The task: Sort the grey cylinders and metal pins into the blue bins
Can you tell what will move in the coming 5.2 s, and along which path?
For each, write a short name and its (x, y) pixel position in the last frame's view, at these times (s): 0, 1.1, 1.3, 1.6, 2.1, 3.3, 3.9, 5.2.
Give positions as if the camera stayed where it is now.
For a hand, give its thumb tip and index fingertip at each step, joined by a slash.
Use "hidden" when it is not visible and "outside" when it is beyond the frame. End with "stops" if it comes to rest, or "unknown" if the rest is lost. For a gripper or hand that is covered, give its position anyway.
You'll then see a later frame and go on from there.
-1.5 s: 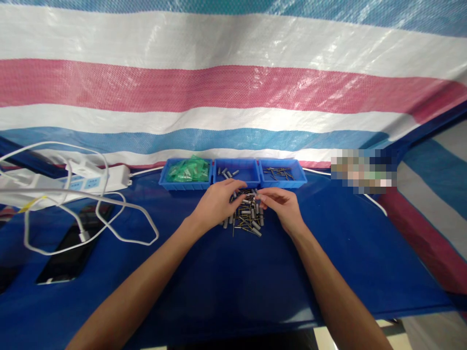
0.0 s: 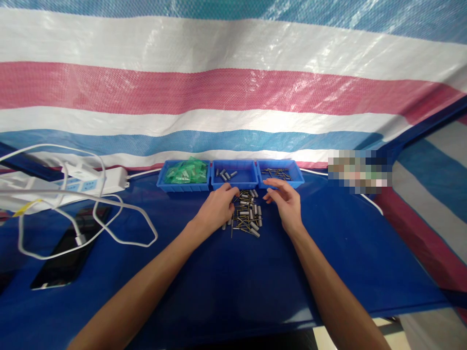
left hand: (229, 203)/(239, 198) (252, 201)/(249, 195) (250, 197)/(249, 189) (248, 198)/(247, 186) (248, 200)/(254, 193) (234, 202)/(238, 202) (231, 201)/(238, 197) (248, 196)/(247, 194)
right hand: (268, 188)/(267, 182) (260, 195)/(257, 191) (258, 198)/(255, 194) (256, 200)/(255, 194) (256, 200)/(254, 196) (268, 188)/(269, 182) (267, 189)/(268, 183) (261, 194)/(259, 189)

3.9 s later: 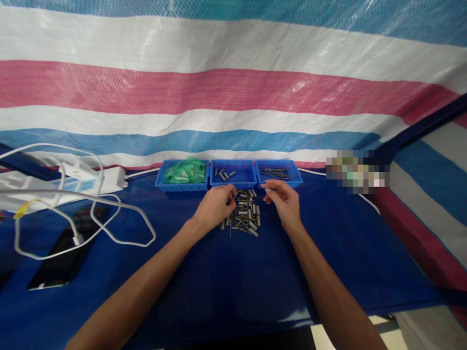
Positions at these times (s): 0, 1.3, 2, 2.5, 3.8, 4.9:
left hand: (230, 201)/(237, 197) (247, 196)/(246, 194) (248, 201)/(247, 200) (245, 203)/(247, 198) (244, 197)/(247, 192) (250, 199)/(251, 194)
right hand: (266, 189)/(266, 183) (260, 194)/(258, 189) (254, 201)/(253, 197) (253, 202)/(253, 199) (262, 192)/(261, 184) (253, 199)/(251, 195)

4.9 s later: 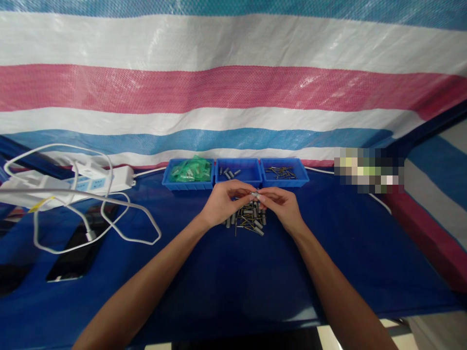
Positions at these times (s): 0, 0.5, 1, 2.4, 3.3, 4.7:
grey cylinder: (255, 194) (238, 175) (247, 176) stops
left hand: (256, 198)/(256, 193) (238, 181)/(241, 175) (233, 200)/(241, 198) (251, 194)/(253, 190) (252, 194)/(257, 193) (236, 198)/(241, 195)
right hand: (259, 198)/(256, 194) (261, 193)/(258, 192) (263, 191)/(259, 191) (259, 198)/(257, 194) (260, 199)/(260, 195) (271, 187)/(271, 184)

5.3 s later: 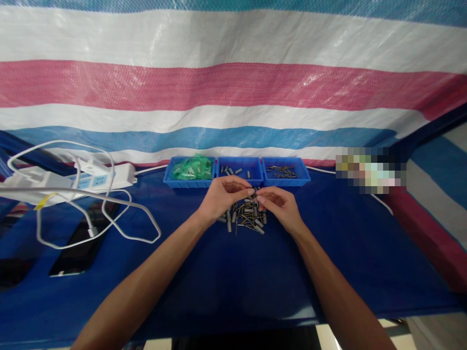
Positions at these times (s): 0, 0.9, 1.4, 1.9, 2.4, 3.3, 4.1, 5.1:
left hand: (256, 193)/(251, 188) (254, 199)/(252, 190) (252, 198)/(255, 192) (251, 194)/(252, 194) (238, 197)/(244, 195) (247, 194)/(255, 194) (247, 201)/(251, 198) (240, 200)/(245, 195)
right hand: (258, 199)/(257, 195) (260, 197)/(258, 194) (258, 199)/(257, 195) (262, 195)/(261, 191) (274, 185)/(278, 173) (269, 190)/(267, 184) (257, 202)/(255, 196) (270, 188)/(271, 178)

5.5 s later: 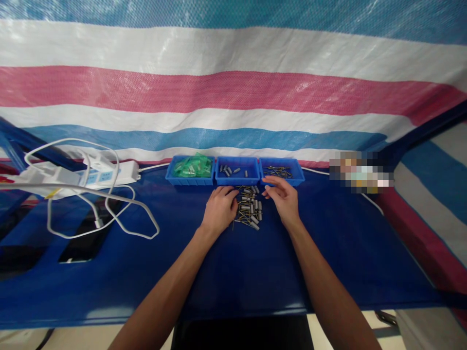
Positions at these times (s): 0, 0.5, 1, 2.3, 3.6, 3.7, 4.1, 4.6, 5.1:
left hand: (234, 199)/(241, 193) (233, 197)/(244, 189) (234, 199)/(241, 194) (237, 187)/(238, 183) (236, 196)/(240, 190) (234, 199)/(239, 193) (233, 199)/(241, 195) (238, 191)/(241, 187) (241, 188)/(234, 185)
right hand: (265, 187)/(265, 179) (263, 187)/(264, 180) (263, 188)/(262, 181) (256, 193)/(254, 188) (261, 188)/(261, 184) (268, 184)/(270, 176) (268, 184)/(269, 176) (266, 185)/(266, 180) (250, 198)/(248, 190)

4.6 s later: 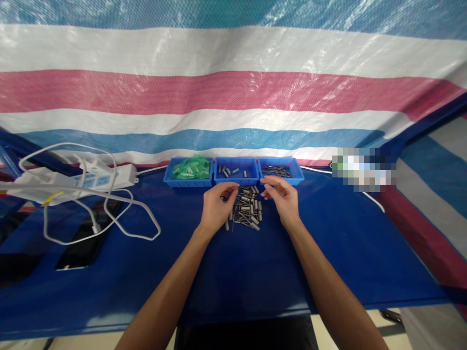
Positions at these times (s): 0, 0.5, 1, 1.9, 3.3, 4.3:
right hand: (265, 185)/(265, 179) (250, 198)/(248, 190) (251, 196)/(250, 187) (252, 197)/(253, 194) (272, 182)/(270, 179) (266, 185)/(264, 182)

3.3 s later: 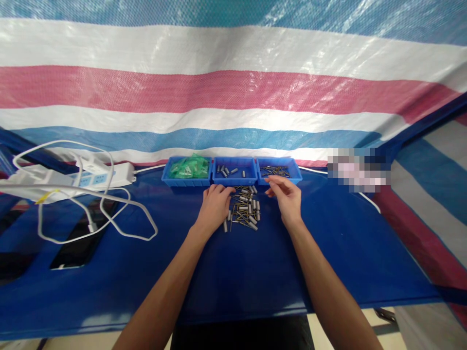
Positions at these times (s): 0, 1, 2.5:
left hand: (228, 197)/(236, 193) (242, 193)/(244, 190) (239, 199)/(248, 187)

